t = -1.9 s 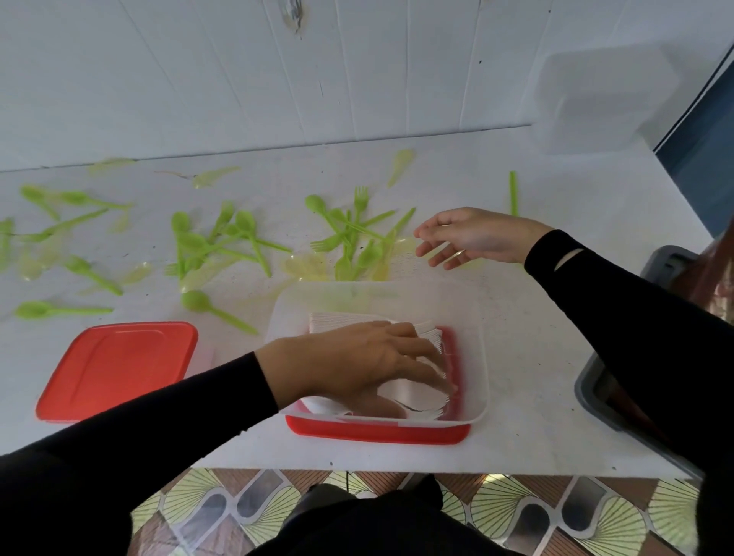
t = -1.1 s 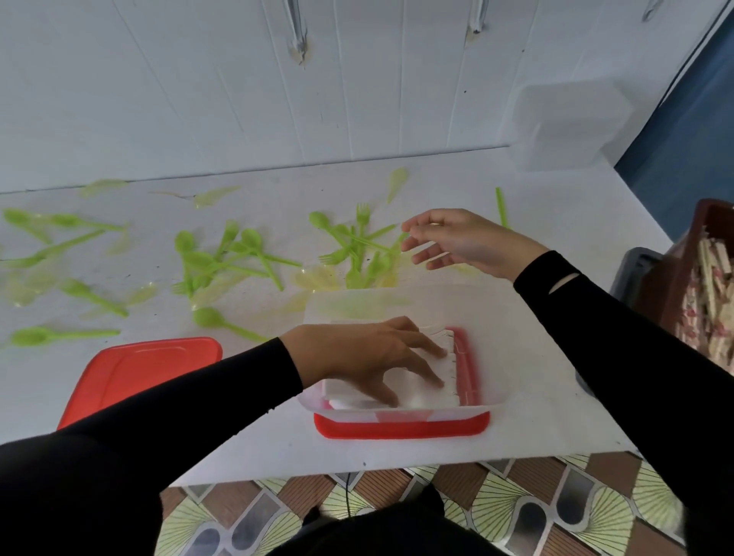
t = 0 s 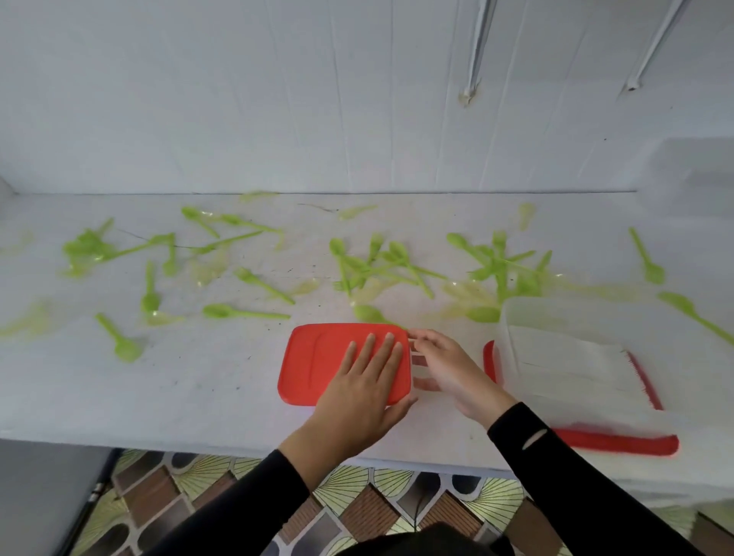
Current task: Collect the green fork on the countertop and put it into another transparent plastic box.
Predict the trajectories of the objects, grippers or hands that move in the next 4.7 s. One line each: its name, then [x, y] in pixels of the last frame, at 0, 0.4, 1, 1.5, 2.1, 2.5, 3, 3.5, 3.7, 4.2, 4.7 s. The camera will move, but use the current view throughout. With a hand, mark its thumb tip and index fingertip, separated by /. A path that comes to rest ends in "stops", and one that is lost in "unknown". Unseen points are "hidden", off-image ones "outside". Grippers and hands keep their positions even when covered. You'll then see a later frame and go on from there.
small red lid: [342, 363] [329, 321] [380, 383] [419, 368] stops
small transparent plastic box: [350, 384] [371, 368] [392, 348] [404, 378] stops
bunch of translucent yellow spoons: hidden hidden hidden hidden hidden hidden hidden [582, 227] [582, 201] [534, 231] [605, 181]
left hand: [412, 389]/[393, 351] [376, 308]/[388, 284] [312, 386]/[328, 369] [346, 309]/[363, 303] [581, 238]/[598, 239] [621, 289]/[618, 276] [503, 213]/[516, 195] [553, 273]/[549, 270] [547, 290]/[558, 284] [549, 259]/[541, 254] [552, 196]/[562, 201]
right hand: [415, 337]/[397, 333] [407, 351]/[408, 334] [454, 332]/[431, 304] [457, 294]/[442, 270] [683, 220]/[662, 217] [706, 245]/[687, 243] [585, 258]/[577, 261] [579, 222]/[577, 225] [574, 187]/[572, 196] [568, 228]/[548, 230] [608, 188]/[598, 175]

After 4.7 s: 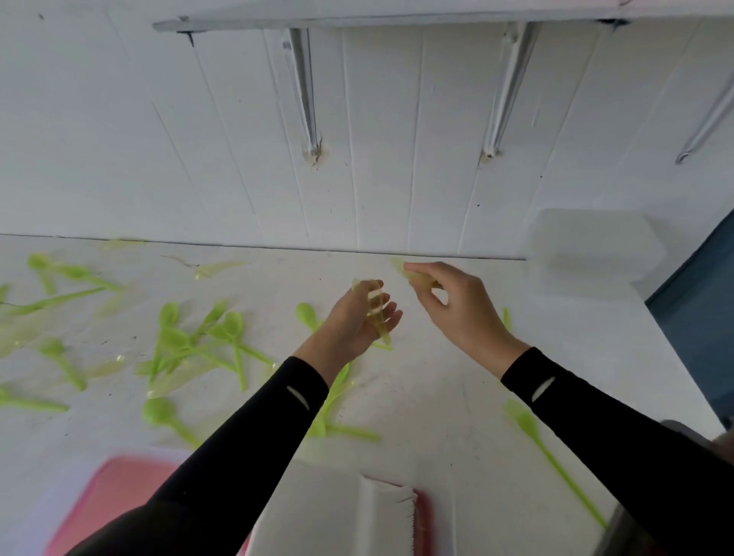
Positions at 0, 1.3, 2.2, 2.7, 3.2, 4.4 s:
bunch of translucent yellow spoons: [413, 275] [317, 380] [294, 362] [309, 319] [267, 336] [183, 352]
left hand: [374, 281]/[386, 288] [265, 401]/[251, 388] [266, 368]/[243, 358] [201, 328]/[206, 327] [118, 314]/[129, 311] [70, 338]/[86, 319]
right hand: [415, 284]/[407, 266] [319, 386]/[317, 383] [288, 369]/[298, 351] [300, 333]/[303, 329] [256, 350]/[250, 354] [178, 360]/[182, 361]

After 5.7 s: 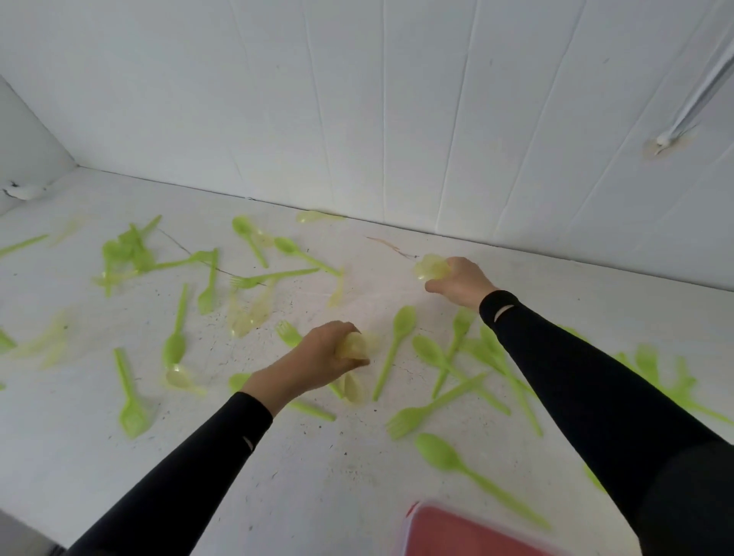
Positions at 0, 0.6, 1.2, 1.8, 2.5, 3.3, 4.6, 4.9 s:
bunch of translucent yellow spoons: [431, 269] [442, 285] [579, 355] [556, 381] [545, 388] [536, 389] [524, 410] [509, 445]
left hand: [370, 357]/[361, 338] [367, 332]/[371, 317] [570, 366]/[558, 344] [545, 357]/[558, 373] [533, 344]/[511, 310] [524, 347]/[525, 340] [525, 368]/[527, 351] [498, 393]/[511, 369]
right hand: [428, 285]/[436, 274] [453, 295]/[453, 284] [575, 355]/[573, 365] [559, 374]/[558, 388] [537, 391]/[524, 387] [542, 383]/[535, 387] [512, 402]/[513, 395] [501, 434]/[508, 423]

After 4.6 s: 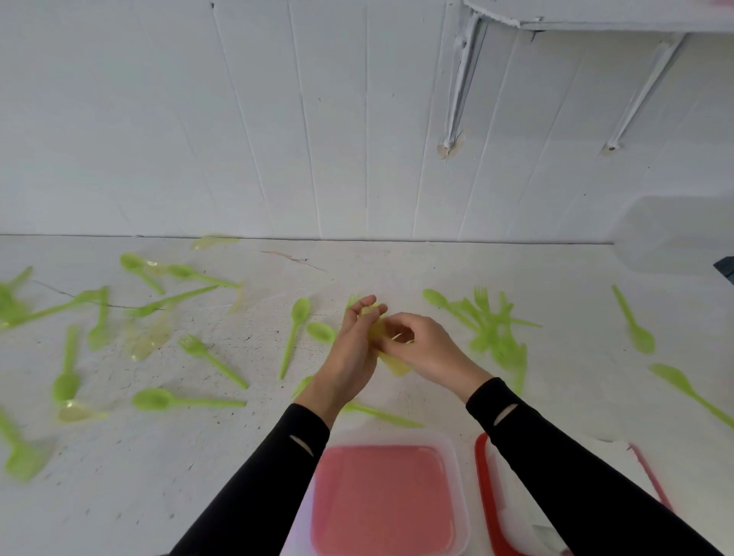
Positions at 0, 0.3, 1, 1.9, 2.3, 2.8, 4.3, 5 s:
bunch of translucent yellow spoons: [384, 342] [366, 360] [329, 499] hidden hidden hidden hidden hidden
bunch of translucent yellow spoons: hidden hidden hidden hidden hidden [71, 326] [104, 263] [149, 262]
left hand: [378, 310]/[380, 299] [350, 323]/[361, 307] [311, 451]/[317, 442] [56, 390]/[30, 402] [88, 392]/[54, 384] [66, 315]/[67, 315] [111, 233]/[130, 236] [148, 257]/[153, 253]
right hand: [374, 337]/[376, 334] [356, 351]/[363, 344] [321, 485]/[330, 477] [137, 353]/[128, 355] [168, 332]/[133, 315] [186, 296]/[191, 291] [203, 249]/[197, 236] [199, 249]/[205, 241]

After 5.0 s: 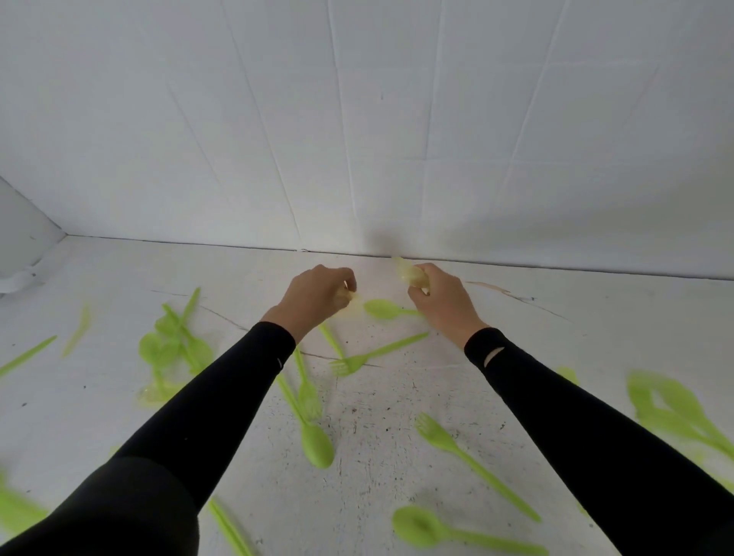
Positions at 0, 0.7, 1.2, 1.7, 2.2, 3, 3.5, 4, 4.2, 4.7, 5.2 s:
bunch of translucent yellow spoons: [346, 298] [344, 437] [261, 552] outside outside [12, 450] outside outside outside outside outside
left hand: [346, 292]/[349, 285] [356, 387]/[355, 385] [265, 522]/[284, 488] [53, 554]/[99, 528] outside [23, 441]/[31, 431] outside outside outside outside outside
right hand: [414, 286]/[412, 272] [358, 403]/[358, 405] outside outside [103, 513]/[131, 514] [102, 395]/[126, 407] [81, 405]/[103, 373] [131, 401]/[138, 394] [90, 380]/[99, 370] [68, 321]/[80, 327] [93, 319]/[107, 315]

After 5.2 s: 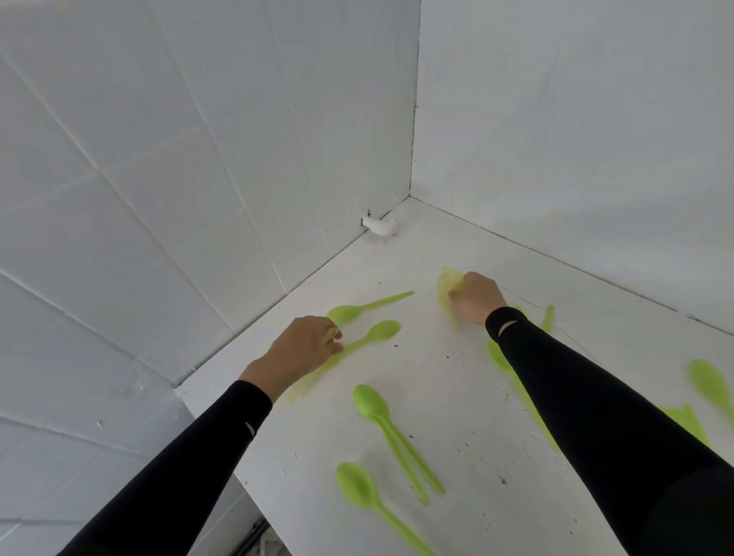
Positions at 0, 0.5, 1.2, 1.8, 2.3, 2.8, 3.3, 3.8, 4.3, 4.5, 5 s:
bunch of translucent yellow spoons: [329, 338] [363, 299] [616, 419] hidden hidden hidden hidden hidden hidden hidden hidden
left hand: [339, 341]/[336, 336] [356, 281]/[359, 272] [617, 393]/[644, 347] unknown
right hand: [456, 292]/[460, 292] [473, 334]/[473, 324] [713, 479]/[691, 480] unknown

